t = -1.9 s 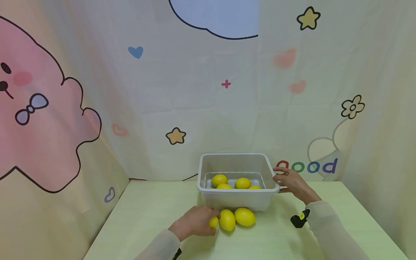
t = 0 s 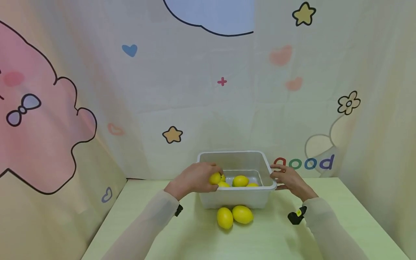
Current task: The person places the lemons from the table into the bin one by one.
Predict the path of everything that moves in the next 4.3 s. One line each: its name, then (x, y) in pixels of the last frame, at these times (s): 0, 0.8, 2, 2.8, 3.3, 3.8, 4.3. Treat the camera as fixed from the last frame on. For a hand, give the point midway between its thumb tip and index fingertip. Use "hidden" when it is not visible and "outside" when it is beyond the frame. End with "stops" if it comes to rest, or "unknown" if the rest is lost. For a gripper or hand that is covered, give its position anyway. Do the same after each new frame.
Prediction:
yellow lemon: (214, 178) (221, 163) (221, 166) (220, 172) hidden hidden hidden
left hand: (221, 178) (227, 166) (229, 168) (229, 172) (227, 173) (228, 171) (225, 169)

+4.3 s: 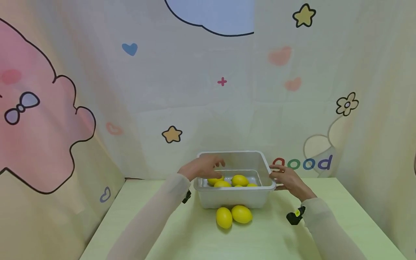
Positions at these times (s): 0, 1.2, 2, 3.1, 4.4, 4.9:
left hand: (225, 169) (229, 177) (231, 200) (230, 215) (225, 222) (224, 220)

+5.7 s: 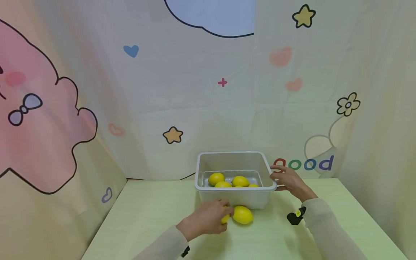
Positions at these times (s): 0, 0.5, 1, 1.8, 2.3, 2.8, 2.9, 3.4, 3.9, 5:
yellow lemon: (224, 217) (223, 203) (221, 187) (225, 166) (228, 160) (227, 156) (226, 155) (225, 155) (228, 155) (229, 177)
left hand: (230, 214) (228, 202) (227, 185) (231, 169) (233, 165) (232, 160) (231, 159) (230, 159) (232, 158) (234, 154)

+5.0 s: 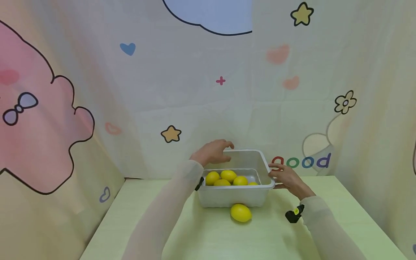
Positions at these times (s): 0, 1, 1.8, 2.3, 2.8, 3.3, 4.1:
left hand: (232, 152) (238, 159) (243, 177) (247, 193) (247, 206) (247, 211) (247, 212)

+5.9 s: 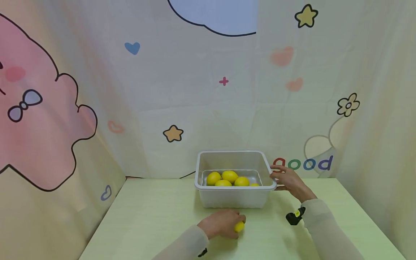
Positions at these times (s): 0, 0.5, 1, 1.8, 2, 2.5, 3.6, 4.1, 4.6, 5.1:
yellow lemon: (238, 226) (241, 219) (239, 207) (231, 183) (230, 178) (227, 167) (219, 159) (214, 163) (211, 168) (210, 174)
left hand: (240, 223) (243, 217) (241, 204) (235, 182) (234, 178) (231, 168) (224, 161) (222, 163) (220, 166) (219, 170)

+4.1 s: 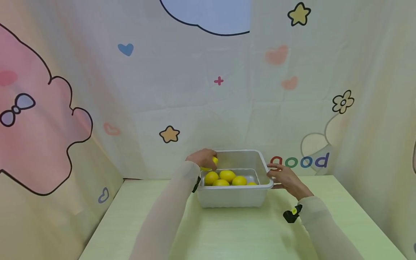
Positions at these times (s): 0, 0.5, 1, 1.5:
yellow lemon: (211, 163) (208, 168) (206, 174) (206, 178)

